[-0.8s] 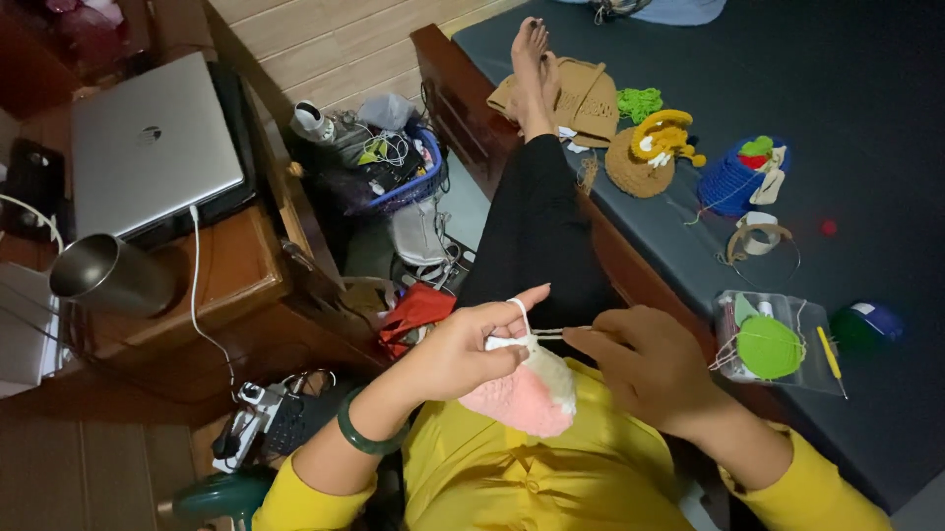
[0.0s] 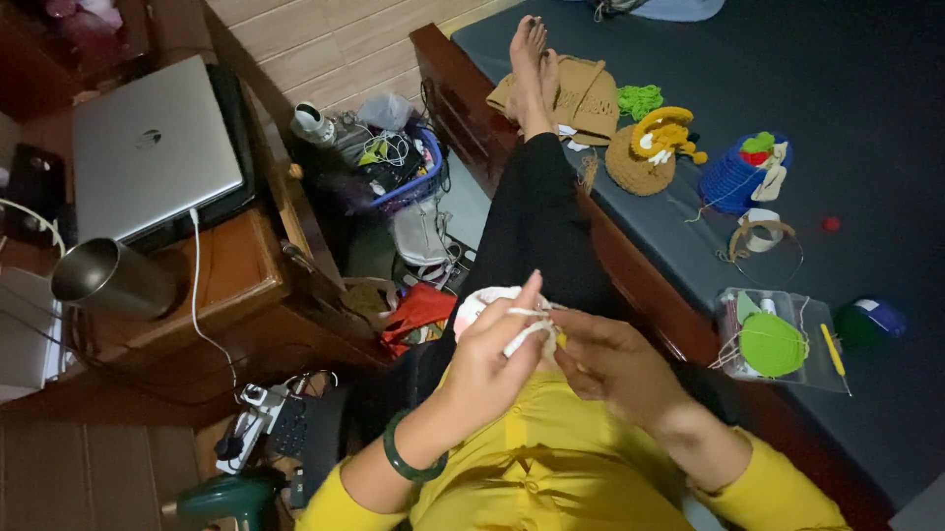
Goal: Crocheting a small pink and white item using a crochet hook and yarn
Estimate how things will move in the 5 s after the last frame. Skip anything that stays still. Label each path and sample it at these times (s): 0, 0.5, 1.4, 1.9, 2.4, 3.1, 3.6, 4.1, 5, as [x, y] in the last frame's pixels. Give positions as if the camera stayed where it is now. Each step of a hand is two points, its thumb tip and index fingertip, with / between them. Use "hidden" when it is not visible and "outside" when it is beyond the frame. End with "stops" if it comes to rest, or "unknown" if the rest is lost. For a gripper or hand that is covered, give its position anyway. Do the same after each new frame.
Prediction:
pink and white crochet piece: [502, 317] [536, 389] [532, 400] [538, 400] [544, 366] [542, 386] [539, 358] [541, 373] [525, 386]
yellow-handled crochet hook: [558, 333] [572, 332] [563, 341] [572, 354] [569, 334] [583, 339] hidden hidden hidden
left hand: [546, 334]/[553, 325] [530, 343]/[538, 303] [523, 358]/[509, 366] [532, 351]/[513, 370] [534, 348]/[545, 315] [526, 352]/[537, 345] [544, 340]/[531, 285] [542, 352]/[546, 345] [530, 352]/[535, 343]
right hand: [571, 352]/[551, 319] [568, 324]/[580, 360] [593, 350]/[560, 338] [586, 359]/[553, 333] [582, 345]/[556, 316] [605, 353]/[556, 347] [574, 340]/[553, 318] [604, 338]/[553, 326] [584, 338]/[545, 334]

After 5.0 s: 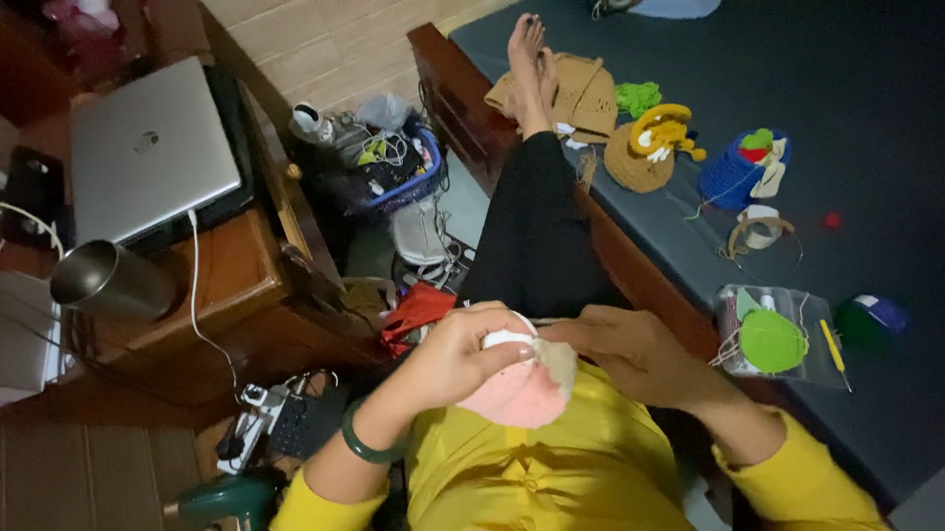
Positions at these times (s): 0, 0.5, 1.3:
pink and white crochet piece: [524, 383] [525, 371] [532, 354]

